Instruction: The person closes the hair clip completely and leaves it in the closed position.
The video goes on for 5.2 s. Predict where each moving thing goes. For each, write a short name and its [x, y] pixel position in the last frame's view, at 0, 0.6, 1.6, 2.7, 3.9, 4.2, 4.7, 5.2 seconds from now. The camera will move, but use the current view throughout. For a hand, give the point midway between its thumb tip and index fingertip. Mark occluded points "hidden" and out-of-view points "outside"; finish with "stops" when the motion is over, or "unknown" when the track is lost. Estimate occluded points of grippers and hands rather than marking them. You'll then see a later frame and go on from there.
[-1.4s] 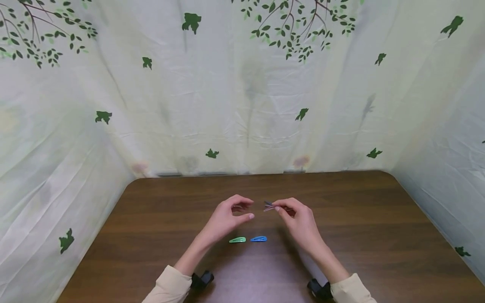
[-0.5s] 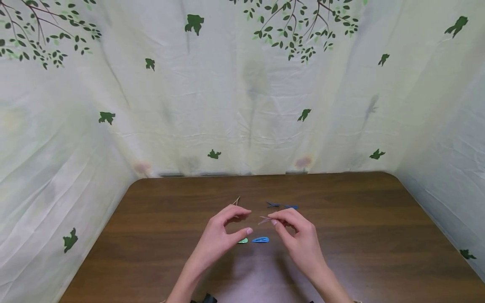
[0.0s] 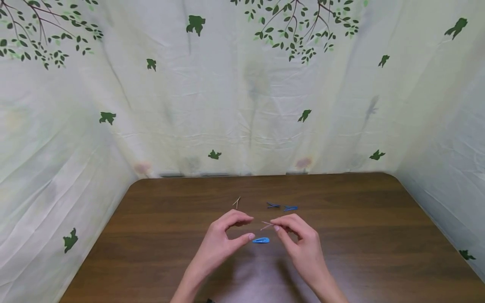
pink snap hair clip: [268, 225] [264, 229] [262, 232] [264, 234] [270, 232] [274, 230] [277, 229] [279, 232]
left hand: [247, 228] [254, 233] [250, 236] [251, 236] [258, 234] [260, 232] [264, 230] [266, 233]
right hand: [266, 225] [263, 231] [261, 234] [260, 235] [268, 234] [270, 233] [273, 231] [275, 235]

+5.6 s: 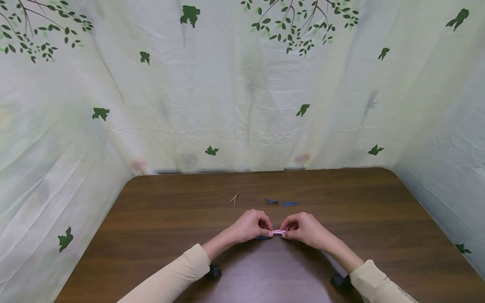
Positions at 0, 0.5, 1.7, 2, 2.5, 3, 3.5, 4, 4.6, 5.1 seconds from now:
blue snap hair clip: [289, 204] [289, 204] [289, 204] [289, 204] [290, 200] [289, 201] [289, 203] [286, 201] [279, 205] [276, 210]
left hand: [265, 234] [267, 233] [268, 212] [270, 209] [270, 207] [270, 208] [269, 210] [264, 210] [257, 211] [250, 215]
right hand: [275, 234] [277, 232] [287, 210] [288, 203] [285, 200] [285, 203] [285, 203] [280, 202] [275, 205] [271, 210]

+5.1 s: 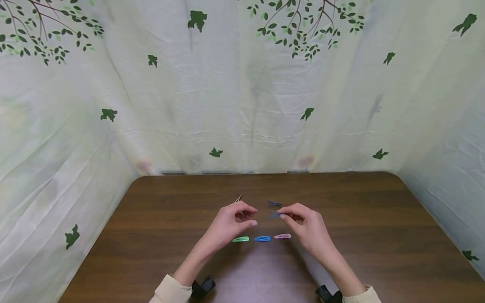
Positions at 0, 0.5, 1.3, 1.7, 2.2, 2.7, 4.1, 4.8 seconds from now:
blue snap hair clip: [277, 215] [270, 225] [262, 236] [263, 233] [261, 234] [261, 241] [258, 236] [250, 244]
left hand: [251, 219] [247, 230] [251, 242] [252, 237] [249, 236] [246, 244] [246, 238] [236, 246]
right hand: [272, 215] [268, 225] [260, 237] [261, 235] [261, 236] [260, 241] [255, 239] [247, 247]

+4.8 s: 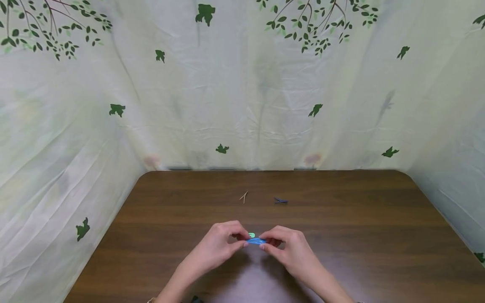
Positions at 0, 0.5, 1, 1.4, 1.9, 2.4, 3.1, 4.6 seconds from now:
blue snap hair clip: [256, 242] [250, 247] [247, 251] stops
left hand: [242, 243] [237, 249] [233, 253] [232, 252] [232, 252] [223, 240] [216, 211] [227, 200]
right hand: [252, 245] [246, 251] [243, 255] [243, 253] [244, 253] [244, 247] [245, 216] [240, 194]

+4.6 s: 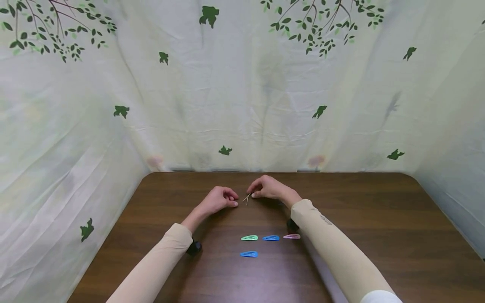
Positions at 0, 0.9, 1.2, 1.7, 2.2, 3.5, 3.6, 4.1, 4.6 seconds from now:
white snap hair clip: [247, 198] [249, 198] [250, 196] [253, 190] [258, 193] [269, 207] [270, 209] [274, 224] [274, 230]
left hand: [231, 201] [230, 202] [230, 202] [229, 199] [234, 198] [246, 207] [247, 209] [253, 225] [259, 232]
right hand: [243, 195] [245, 197] [246, 194] [249, 189] [255, 192] [268, 208] [269, 210] [275, 225] [275, 231]

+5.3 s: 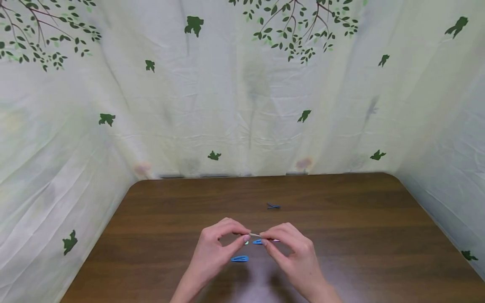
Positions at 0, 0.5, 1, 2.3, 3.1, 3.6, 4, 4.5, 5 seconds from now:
white snap hair clip: [256, 236] [257, 237] [258, 241] [262, 238] [264, 244] [262, 249] [262, 251] [262, 253] [262, 255]
left hand: [243, 237] [243, 239] [245, 242] [249, 240] [250, 246] [247, 252] [247, 253] stops
right hand: [255, 240] [256, 240] [258, 239] [260, 240] [261, 246] [259, 252] [260, 253] stops

